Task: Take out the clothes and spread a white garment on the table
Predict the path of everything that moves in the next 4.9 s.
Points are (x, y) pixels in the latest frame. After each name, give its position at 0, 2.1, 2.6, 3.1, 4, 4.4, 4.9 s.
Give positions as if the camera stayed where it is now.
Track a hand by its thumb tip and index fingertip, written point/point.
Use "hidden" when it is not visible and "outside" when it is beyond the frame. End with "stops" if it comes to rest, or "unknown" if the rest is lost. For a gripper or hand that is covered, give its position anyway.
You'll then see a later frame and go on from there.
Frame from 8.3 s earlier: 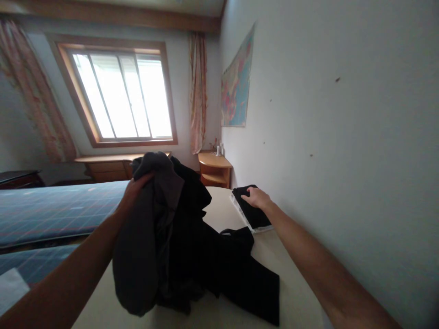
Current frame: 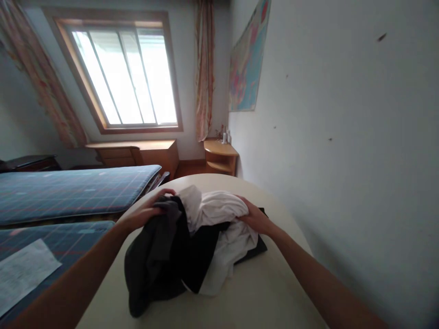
dark gray garment: (152, 256) (117, 235) (110, 242) (115, 234) (132, 232) stops
black garment: (195, 254) (157, 205) (154, 209) (154, 198) (163, 202) stops
off-white garment: (223, 228) (163, 180) (159, 181) (157, 175) (166, 182) stops
white shirt: (192, 201) (144, 189) (140, 192) (137, 187) (137, 195) stops
left hand: (164, 213)/(177, 195) (145, 222)/(149, 204) (151, 230)/(143, 212) (153, 218)/(141, 203) (210, 224)/(209, 212) stops
right hand: (237, 216)/(232, 196) (192, 195)/(194, 182) unknown

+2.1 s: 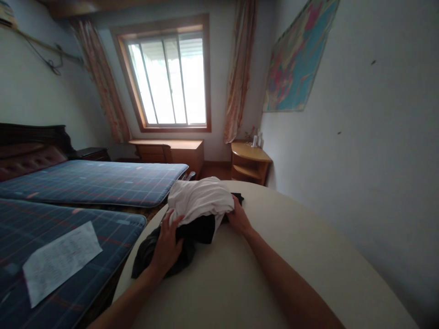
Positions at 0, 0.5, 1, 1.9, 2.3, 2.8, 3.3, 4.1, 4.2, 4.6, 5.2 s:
dark gray garment: (152, 256) (145, 259) (150, 250) (169, 255) stops
black garment: (198, 228) (193, 231) (193, 216) (209, 232) stops
off-white garment: (206, 197) (202, 199) (199, 190) (198, 195) stops
white shirt: (178, 196) (173, 198) (171, 193) (170, 202) (170, 202) (170, 202) (170, 202) (175, 202) (181, 207) (219, 241) (267, 262)
left hand: (177, 234)/(181, 214) (181, 242)/(174, 220) (184, 228)/(174, 209) (246, 248)/(244, 231) (245, 248)/(244, 232) (246, 248)/(244, 232) (240, 233)/(239, 221) (198, 200)/(201, 195) (213, 203)/(218, 202) (256, 255)/(261, 256) (207, 217)/(206, 201)

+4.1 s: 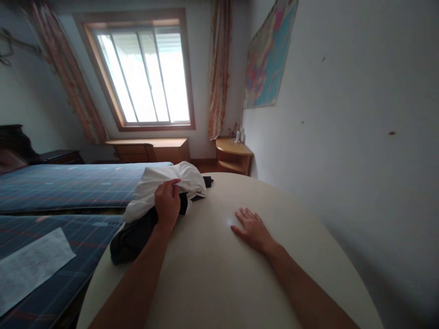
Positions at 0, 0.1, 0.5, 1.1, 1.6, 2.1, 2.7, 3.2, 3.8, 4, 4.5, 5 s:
white shirt: (151, 190) (156, 192) (197, 224) (241, 235) (242, 236) (255, 214) (253, 217) (252, 244) (254, 243) (247, 235) (229, 235) (245, 249)
left hand: (175, 186)/(179, 181) (189, 187)/(195, 186) (232, 231)/(237, 232) (187, 204)/(186, 190) (187, 205)/(189, 188) (190, 201)/(187, 186) (191, 202)/(192, 192) (206, 200)/(203, 193) (243, 258)/(250, 251) (240, 234)/(237, 236) (215, 199)/(212, 201) unknown
right hand: (232, 227)/(235, 213) (232, 227)/(235, 213) (228, 233)/(224, 218) (265, 203)/(262, 199) (233, 227)/(239, 206) (267, 198)/(271, 196) (262, 217)/(264, 209) (248, 214)/(249, 211) (251, 210)/(255, 207) (249, 216)/(252, 212) (242, 260)/(233, 221) (255, 216)/(254, 218)

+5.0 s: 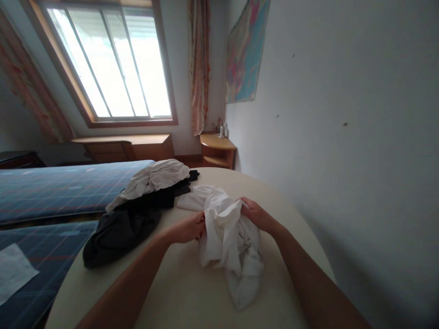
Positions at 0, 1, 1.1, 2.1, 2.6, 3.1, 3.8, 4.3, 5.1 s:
white shirt: (226, 238) (221, 239) (222, 242) (218, 251) (218, 246) (210, 244) (215, 250) stops
right hand: (235, 205)/(235, 208) (231, 237)/(222, 206) (233, 251)/(221, 213) (247, 255)/(228, 221) (247, 202)/(250, 185) (248, 209)/(250, 211) (235, 212)/(229, 210) (233, 220)/(231, 217) (236, 219)/(237, 216)

